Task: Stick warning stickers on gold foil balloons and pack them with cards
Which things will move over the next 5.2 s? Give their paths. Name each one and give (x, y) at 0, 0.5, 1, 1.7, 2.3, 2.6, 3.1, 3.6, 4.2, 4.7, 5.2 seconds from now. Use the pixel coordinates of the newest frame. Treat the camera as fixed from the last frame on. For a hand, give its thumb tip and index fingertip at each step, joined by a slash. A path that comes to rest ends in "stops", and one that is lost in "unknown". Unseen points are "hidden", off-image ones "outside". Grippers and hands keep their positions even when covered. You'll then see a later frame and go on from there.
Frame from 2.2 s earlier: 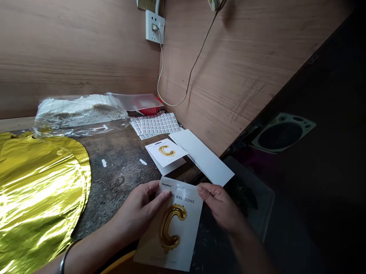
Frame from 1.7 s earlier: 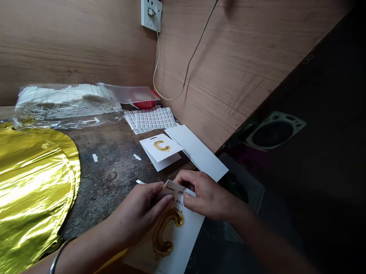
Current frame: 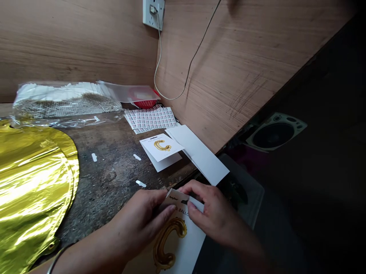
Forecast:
white foil balloon card with gold C: (170, 237) (170, 234) (168, 237) (184, 140) (161, 152) (161, 152) (160, 152) (162, 151) (161, 148) stops
white foil balloon card with gold C: (197, 153) (197, 153) (197, 153) (197, 153) (197, 153) (197, 153) (196, 151) (205, 131) (187, 175) (182, 183) (183, 220)
right hand: (190, 204)/(181, 199) (194, 202)/(190, 207) (190, 202)/(183, 201) (191, 131)/(190, 129) (160, 142)/(163, 138) (186, 142)/(188, 137) (194, 162)/(200, 149) (211, 159)/(212, 142) (204, 170)/(195, 168) (199, 177)/(194, 175) (189, 177)/(189, 182)

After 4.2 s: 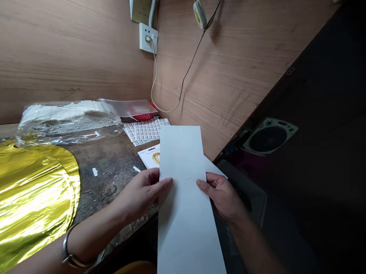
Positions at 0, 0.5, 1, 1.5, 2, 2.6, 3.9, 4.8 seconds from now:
white foil balloon card with gold C: (185, 185) (179, 192) (182, 229) (174, 234) (168, 238) (173, 243) (173, 154) (156, 161)
left hand: (178, 180)/(177, 182) (168, 185)/(166, 184) (166, 189)/(170, 189) (172, 192)/(169, 205) (175, 204)/(170, 214) (180, 208)/(178, 217) (150, 166)/(154, 162) (157, 172)/(158, 160)
right hand: (201, 179)/(193, 177) (197, 186)/(192, 185) (187, 186)/(188, 191) (186, 193)/(188, 203) (185, 201)/(179, 201) (195, 201)/(182, 202) (177, 146)/(180, 142) (163, 166)/(161, 161)

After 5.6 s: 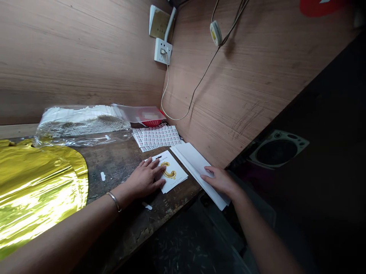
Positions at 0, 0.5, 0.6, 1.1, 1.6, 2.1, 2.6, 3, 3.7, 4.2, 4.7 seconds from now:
white foil balloon card with gold C: (200, 171) (206, 153) (198, 159) (197, 216) (204, 264) (195, 261) (183, 254) (183, 273) (184, 273) (182, 235) (169, 171)
left hand: (165, 181)/(165, 168) (187, 188)/(184, 166) (202, 194)/(196, 171) (187, 205)/(187, 205) (176, 206)/(168, 210) (174, 200)/(176, 189) (184, 218)/(177, 225) (184, 231)/(177, 237) (185, 232)/(174, 240) (172, 196)/(168, 210) (155, 188)/(163, 184)
right hand: (203, 175)/(204, 168) (216, 186)/(215, 164) (208, 202)/(211, 177) (206, 199)/(200, 199) (205, 207)/(201, 209) (198, 205)/(201, 210) (190, 218)/(183, 219) (193, 232)/(185, 233) (192, 237)/(186, 233) (198, 205)/(191, 201) (168, 155)/(170, 153)

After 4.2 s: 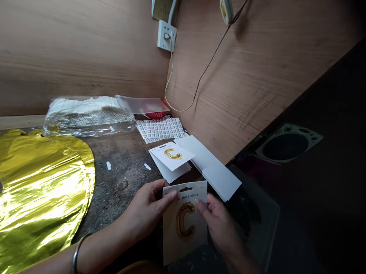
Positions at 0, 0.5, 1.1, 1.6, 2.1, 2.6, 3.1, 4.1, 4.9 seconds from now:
white foil balloon card with gold C: (185, 221) (173, 162) (169, 161) (172, 162) (174, 162) (173, 155) stops
white foil balloon card with gold C: (209, 166) (209, 166) (209, 166) (205, 163) (218, 146) (198, 202) (188, 200) (185, 245) (173, 249)
left hand: (175, 185)/(171, 198) (159, 178)/(166, 174) (169, 174)/(169, 159) (169, 173)/(169, 159) (180, 175)/(180, 158) (193, 191)/(190, 189) (177, 189)/(178, 192) (178, 194)/(179, 190) (181, 209)/(175, 218)
right hand: (202, 195)/(194, 190) (172, 147)/(174, 145) (182, 151)/(182, 142) (202, 170)/(206, 159) (221, 167)/(219, 153) (215, 193)/(216, 174) (203, 189)/(194, 182) (195, 200)/(198, 208) (189, 208)/(180, 207)

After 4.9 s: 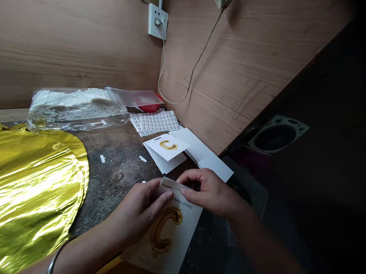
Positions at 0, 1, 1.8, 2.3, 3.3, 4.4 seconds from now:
white foil balloon card with gold C: (166, 226) (166, 221) (167, 153) (165, 153) (165, 154) (166, 146)
white foil balloon card with gold C: (202, 153) (202, 153) (202, 153) (202, 153) (199, 143) (177, 182)
left hand: (175, 194)/(170, 203) (172, 187)/(173, 193) (152, 172)/(161, 164) (165, 164)/(165, 149) (163, 163)/(163, 149) (168, 179)/(171, 177)
right hand: (183, 194)/(174, 192) (192, 198)/(193, 208) (164, 141)/(166, 137) (166, 141)/(168, 135) (208, 151)/(204, 144) (191, 180)/(183, 179)

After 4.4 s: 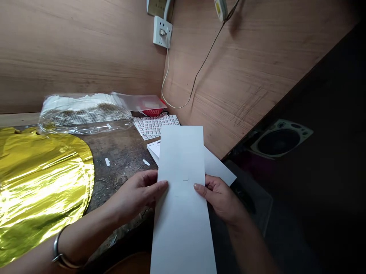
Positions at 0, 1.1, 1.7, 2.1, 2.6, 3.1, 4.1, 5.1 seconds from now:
white foil balloon card with gold C: (182, 186) (178, 221) (165, 232) (164, 236) (164, 229) (165, 228) (167, 156) (167, 157)
white foil balloon card with gold C: (217, 168) (217, 168) (217, 168) (217, 168) (217, 168) (217, 168) (217, 168) (200, 155)
left hand: (172, 183)/(174, 181) (175, 187)/(176, 181) (170, 186)/(166, 200) (172, 199)/(165, 209) (172, 193)/(168, 201) (172, 194)/(166, 204) unknown
right hand: (194, 184)/(186, 183) (190, 189)/(190, 198) (185, 191)/(178, 189) (185, 200)/(180, 203) (185, 201)/(179, 194) (187, 199)/(181, 192) (168, 145)/(171, 142) (201, 156)/(202, 155)

